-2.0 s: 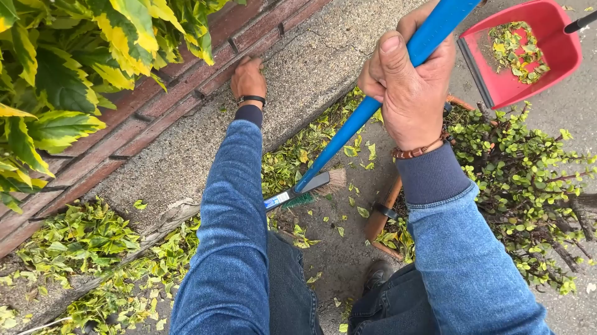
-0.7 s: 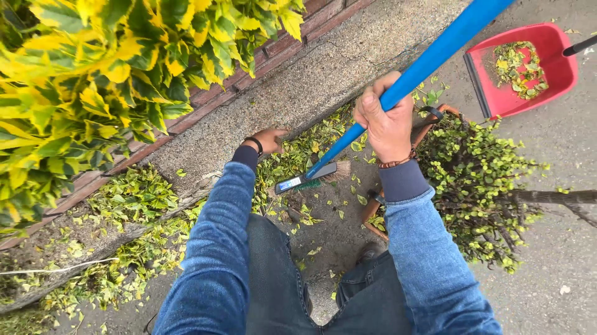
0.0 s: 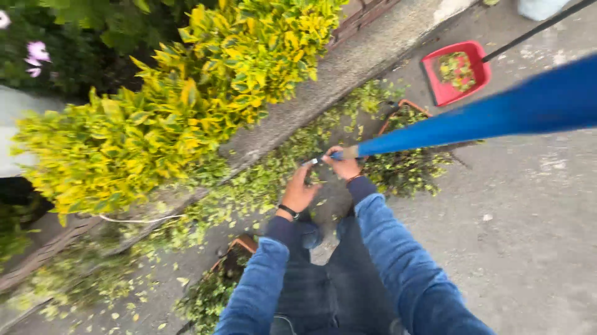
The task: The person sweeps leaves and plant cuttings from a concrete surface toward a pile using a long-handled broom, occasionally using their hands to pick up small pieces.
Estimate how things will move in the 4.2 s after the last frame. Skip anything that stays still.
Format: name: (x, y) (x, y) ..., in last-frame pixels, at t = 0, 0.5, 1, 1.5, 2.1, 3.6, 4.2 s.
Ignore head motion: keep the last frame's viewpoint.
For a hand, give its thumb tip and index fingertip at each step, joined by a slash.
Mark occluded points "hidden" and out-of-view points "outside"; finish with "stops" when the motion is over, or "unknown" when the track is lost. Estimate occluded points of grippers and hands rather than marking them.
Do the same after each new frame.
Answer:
blue long-handled broom: (353, 152) (281, 191) (305, 275) (231, 310) outside outside outside
left hand: (320, 184)/(313, 163) (290, 287)/(286, 280) unknown
right hand: (321, 158)/(326, 154) (293, 191)/(291, 180) (299, 198)/(308, 190) (260, 208)/(271, 204) (186, 286)/(187, 291) (76, 323)/(77, 331) (77, 322)/(67, 333)

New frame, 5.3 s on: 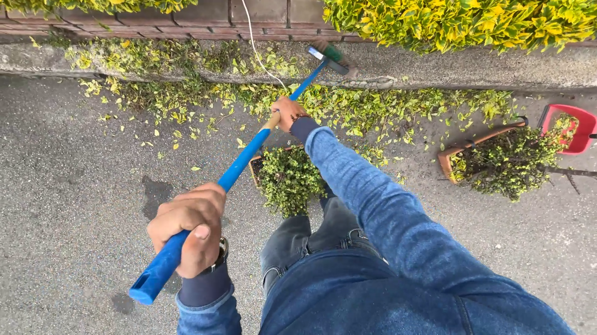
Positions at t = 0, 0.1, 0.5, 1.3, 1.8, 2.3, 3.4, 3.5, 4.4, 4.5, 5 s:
blue long-handled broom: (272, 122) (249, 135) (275, 128) (223, 142) (234, 126) (234, 116) (220, 122) (215, 123) (220, 142) (207, 152) (184, 160)
left hand: (208, 229)/(201, 240) (177, 260)/(172, 269) (148, 262)/(149, 260) (80, 259)/(86, 266) (134, 274)/(138, 278) (95, 217)/(94, 225) (68, 280)/(70, 274) (59, 267)/(59, 268) (113, 282)/(117, 283) (78, 297)/(83, 298) outside
right hand: (278, 117)/(277, 120) (253, 128)/(258, 131) (293, 121)/(291, 123) (247, 134)/(244, 141) (255, 111)/(252, 115) (259, 107)/(257, 106) (248, 110)/(243, 113) (243, 112)/(240, 115) (244, 130)/(243, 132) (239, 139)/(235, 143) (224, 143)/(216, 147)

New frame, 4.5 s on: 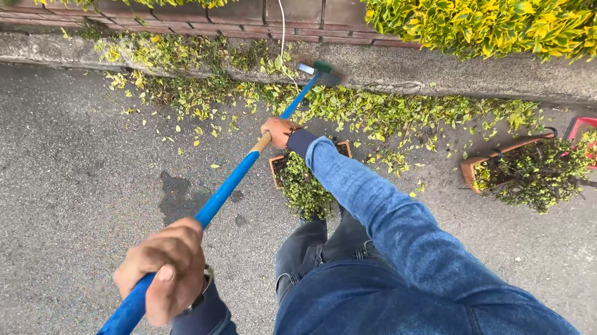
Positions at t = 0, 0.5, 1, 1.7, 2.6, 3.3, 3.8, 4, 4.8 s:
blue long-handled broom: (261, 143) (240, 149) (240, 153) (250, 133) (270, 124) (276, 143) (302, 142) (333, 142) (463, 124)
left hand: (173, 274)/(170, 277) (136, 314)/(139, 317) (134, 331)/(139, 330) (193, 258)/(197, 266) (232, 245)/(235, 252) (216, 306)/(213, 310) (283, 303)/(267, 310) (323, 306)/(301, 307) (546, 148)/(540, 112)
right hand: (276, 136)/(273, 139) (262, 138)/(255, 141) (261, 136)/(257, 138) (268, 120)/(267, 122) (280, 113)/(279, 114) (279, 134)/(279, 136) (293, 134)/(295, 135) (321, 134)/(322, 135) (423, 111)/(426, 112)

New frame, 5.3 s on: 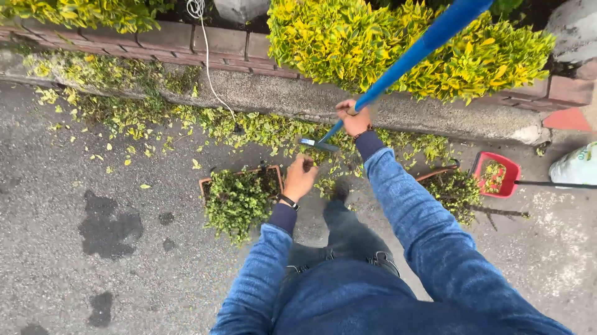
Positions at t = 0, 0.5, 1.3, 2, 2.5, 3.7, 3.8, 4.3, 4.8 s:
blue long-handled broom: (354, 109) (353, 91) (334, 96) stops
left hand: (315, 167)/(312, 162) (316, 136)/(314, 134) (297, 99)/(298, 98) (297, 82)/(295, 84) stops
right hand: (339, 111)/(340, 106) (336, 91)/(337, 100) (320, 113)/(322, 112) stops

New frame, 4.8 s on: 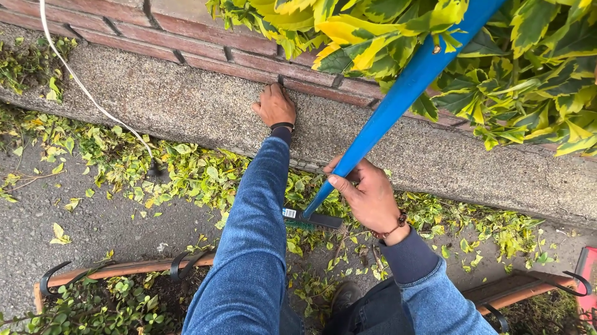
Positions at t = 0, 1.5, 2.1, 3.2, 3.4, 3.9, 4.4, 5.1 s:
blue long-handled broom: (375, 129) (353, 139) (353, 151) hidden hidden hidden hidden hidden
left hand: (283, 92)/(279, 91) (264, 110)/(263, 107) (248, 157)/(245, 155) unknown

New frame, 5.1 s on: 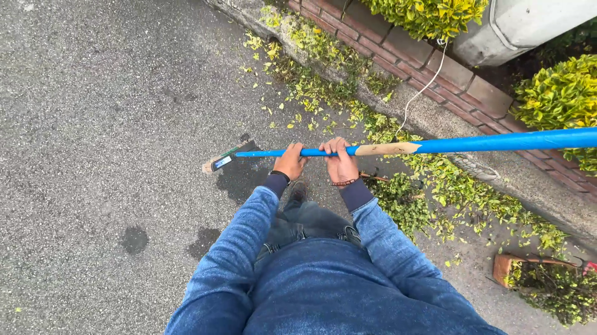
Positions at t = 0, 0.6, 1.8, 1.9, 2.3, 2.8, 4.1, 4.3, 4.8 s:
blue long-handled broom: (384, 149) (299, 20) outside outside outside outside outside outside outside
left hand: (307, 159)/(304, 152) (259, 40)/(260, 33) outside outside outside outside outside outside outside
right hand: (342, 138)/(337, 151) outside outside outside outside outside outside outside outside

